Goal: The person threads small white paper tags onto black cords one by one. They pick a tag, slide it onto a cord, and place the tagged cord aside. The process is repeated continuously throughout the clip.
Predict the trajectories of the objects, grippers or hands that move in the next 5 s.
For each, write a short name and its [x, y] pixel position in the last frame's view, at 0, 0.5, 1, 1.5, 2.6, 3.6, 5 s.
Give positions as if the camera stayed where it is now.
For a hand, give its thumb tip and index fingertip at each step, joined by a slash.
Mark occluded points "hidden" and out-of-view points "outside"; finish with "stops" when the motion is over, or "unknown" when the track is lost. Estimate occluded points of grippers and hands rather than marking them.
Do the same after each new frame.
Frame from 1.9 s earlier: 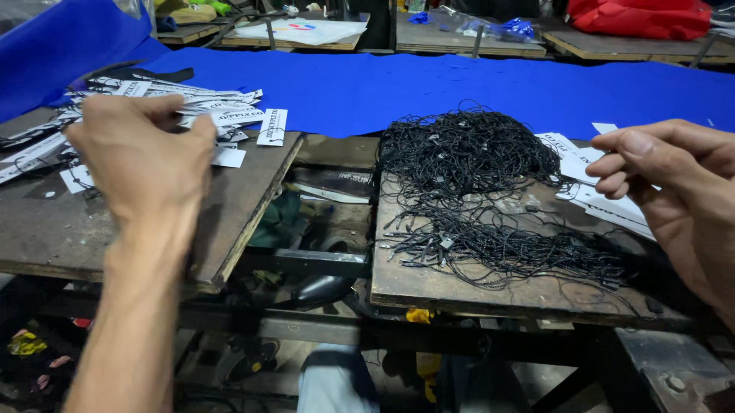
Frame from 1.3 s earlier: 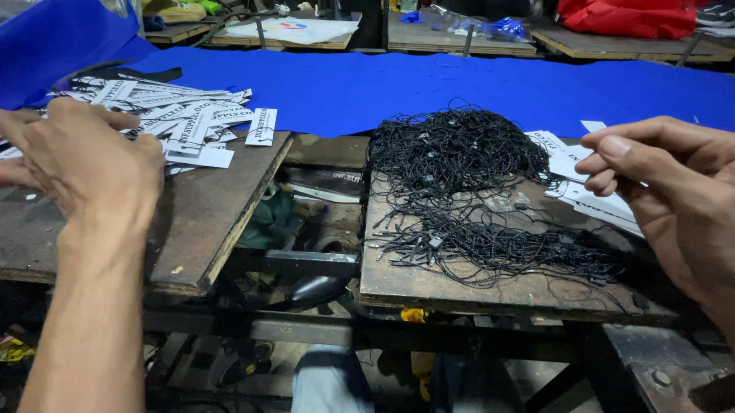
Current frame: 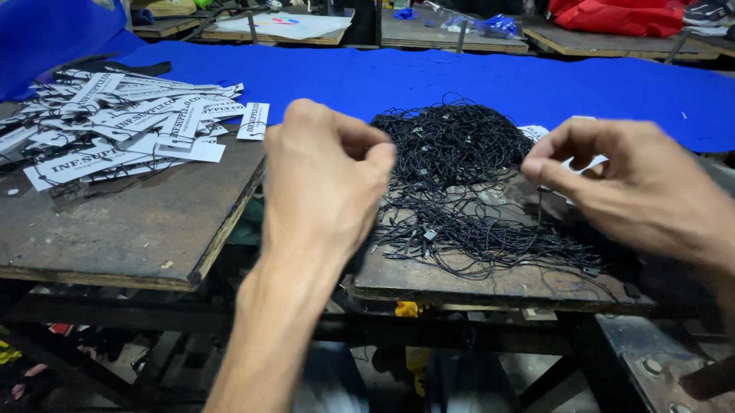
white printed paper tag: hidden hidden hidden hidden hidden [585, 167] [549, 173]
thin black cord: [540, 204] [537, 166] [522, 164] [508, 156] [516, 148] [465, 166] [513, 159]
left hand: [375, 149]/[402, 154] [555, 172]/[507, 126] [479, 169]/[418, 101] [467, 157]/[466, 144] [493, 106]/[474, 91] [474, 157]/[465, 130] [512, 158]/[519, 157]
right hand: [529, 168]/[528, 181] [549, 127]/[545, 130] [564, 131]/[567, 138] [554, 139]/[559, 148] [544, 175]/[541, 182] [586, 183]/[596, 176] [528, 157]/[525, 156]

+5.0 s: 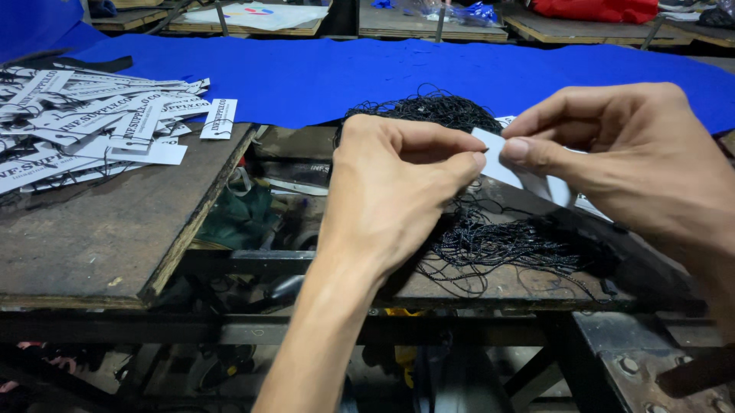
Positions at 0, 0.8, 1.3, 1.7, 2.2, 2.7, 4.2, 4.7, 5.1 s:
white printed paper tag: [523, 168] [498, 128] [495, 146] [495, 155] [491, 148] [491, 149] [483, 133] [478, 131] [487, 122]
thin black cord: [482, 155] [442, 142] [440, 142] [438, 134] [443, 146] [434, 134] [428, 141] [422, 154] [431, 150]
left hand: [481, 154]/[489, 152] [440, 140]/[446, 143] [440, 136]/[450, 146] [433, 119]/[458, 145] [438, 137]/[454, 150] [418, 121]/[440, 131] [430, 161]/[427, 174] [415, 183]/[424, 203] [417, 190]/[428, 203]
right hand: [500, 151]/[498, 150] [532, 147]/[531, 139] [517, 171]/[520, 146] [504, 188]/[510, 161] [501, 185]/[510, 137] [505, 189]/[510, 144] [502, 172]/[502, 132] [495, 169]/[496, 130] [511, 155]/[505, 123]

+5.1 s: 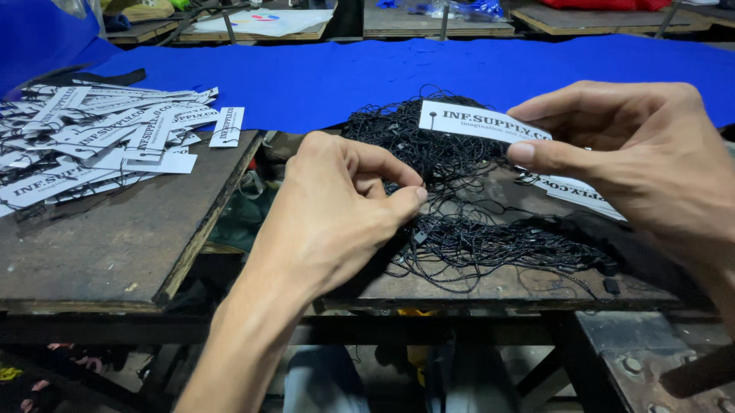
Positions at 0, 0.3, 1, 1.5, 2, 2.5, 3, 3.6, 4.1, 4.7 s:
white printed paper tag: [485, 125] [489, 130] [474, 176] [477, 158] [477, 137] [485, 128] [474, 166] [467, 206] [473, 177] [476, 143]
thin black cord: [428, 155] [430, 151] [416, 187] [426, 157] [423, 144] [426, 145] [417, 175] [409, 206] [413, 179] [415, 143]
left hand: [416, 194]/[427, 206] [408, 174]/[417, 187] [403, 150]/[411, 164] [419, 152]/[424, 178] [415, 169]/[427, 196] [414, 178]/[427, 181] [411, 176]/[424, 171] [414, 172]/[416, 178] [411, 172]/[415, 188] [419, 172]/[421, 194]
right hand: [509, 157]/[503, 125] [517, 160]/[503, 130] [499, 206]/[488, 155] [493, 190]/[492, 141] [489, 169]/[499, 130] [512, 156]/[508, 124] [506, 190]/[497, 154] [494, 231]/[484, 190] [496, 206]/[492, 159] [490, 174]/[502, 127]

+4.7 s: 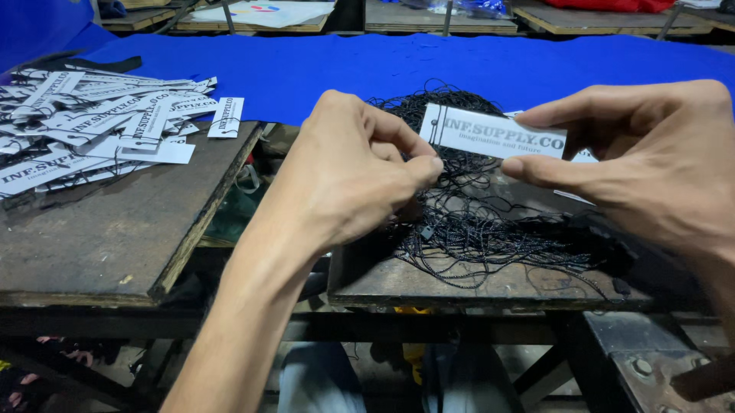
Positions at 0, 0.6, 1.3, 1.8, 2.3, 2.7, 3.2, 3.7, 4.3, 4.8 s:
white printed paper tag: [493, 134] [486, 136] [438, 171] [179, 132] [150, 127] [152, 120] [150, 121] stops
thin black cord: [438, 130] [435, 122] [386, 188] [229, 167] [127, 153] [120, 143] stops
thin black cord: hidden hidden hidden hidden hidden hidden hidden hidden [526, 214] [517, 170]
left hand: [429, 166]/[430, 189] [439, 145]/[436, 141] [397, 174]/[408, 156] [177, 137]/[161, 117] [106, 149]/[129, 144] [142, 147]/[126, 119] [198, 143]/[214, 133] [354, 158]/[390, 189] [427, 170]/[450, 187] [542, 166]/[507, 145]
right hand: [500, 170]/[513, 121] [500, 176]/[505, 128] [475, 210]/[464, 140] [497, 175]/[497, 126] [505, 162]/[502, 127] [550, 142]/[546, 121] [557, 158]/[552, 145] [530, 189]/[522, 194] [531, 208]/[533, 212] [514, 160]/[511, 179]

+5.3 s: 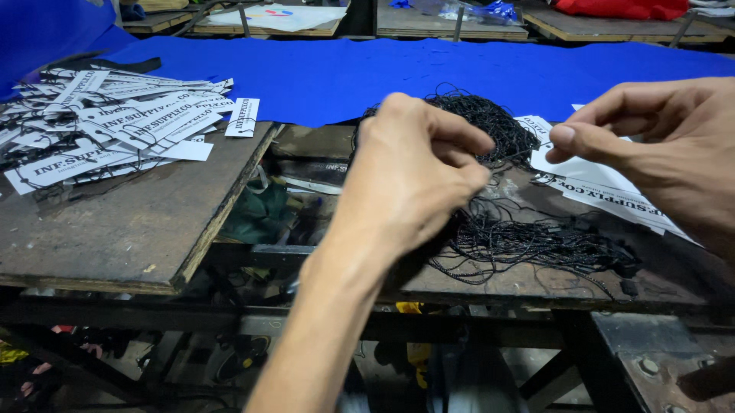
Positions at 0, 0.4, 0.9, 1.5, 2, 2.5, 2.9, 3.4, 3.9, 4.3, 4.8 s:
white printed paper tag: [568, 164] [568, 164] [568, 164] [568, 164] [573, 165] [573, 167] [580, 154] [554, 143] [553, 147] [556, 149] [552, 179]
thin black cord: [517, 161] [492, 165] [489, 166] [484, 149] [423, 170] [429, 180] [449, 179] [431, 145] [457, 151] [456, 160] [464, 175]
left hand: [473, 179]/[496, 153] [405, 173]/[428, 160] [402, 181]/[371, 109] [391, 155]/[392, 115] [435, 152]/[460, 138] [426, 174]/[457, 153] [450, 176]/[457, 162] [442, 147]/[437, 146] [462, 151]/[461, 141] [455, 161]/[458, 162] [459, 175]/[466, 179]
right hand: [545, 128]/[557, 142] [564, 127]/[571, 141] [550, 135]/[565, 153] [574, 140]/[585, 145] [589, 164]/[588, 153] [575, 165]/[589, 156] [588, 146]/[587, 136] [570, 151]/[568, 143] [584, 143]/[569, 133] [563, 158]/[565, 145] [566, 160]/[555, 156]

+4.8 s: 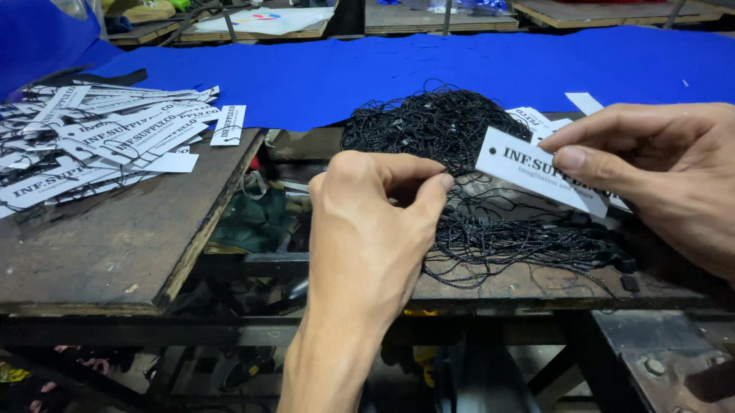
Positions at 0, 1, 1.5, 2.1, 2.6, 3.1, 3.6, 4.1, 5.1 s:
white printed paper tag: [541, 173] [539, 202] [534, 201] [522, 182] [533, 150] [526, 150] [530, 138] [539, 124] [517, 188]
thin black cord: [447, 176] [488, 184] [485, 183] [462, 163] [456, 135] [464, 144] [465, 153] [478, 152] [458, 198]
left hand: [441, 176]/[450, 180] [471, 191]/[496, 176] [491, 185]/[495, 196] [460, 163]/[478, 167] [436, 122]/[444, 177] [444, 106]/[482, 121] [446, 130]/[447, 149] [460, 191]/[473, 207] [444, 172]/[446, 168]
right hand: [554, 153]/[543, 149] [535, 187]/[520, 177] [529, 186]/[522, 175] [528, 223]/[520, 157] [540, 193]/[541, 137] [536, 185]/[532, 138] [541, 174]/[541, 126] [553, 156]/[551, 118] [542, 208]/[521, 170]

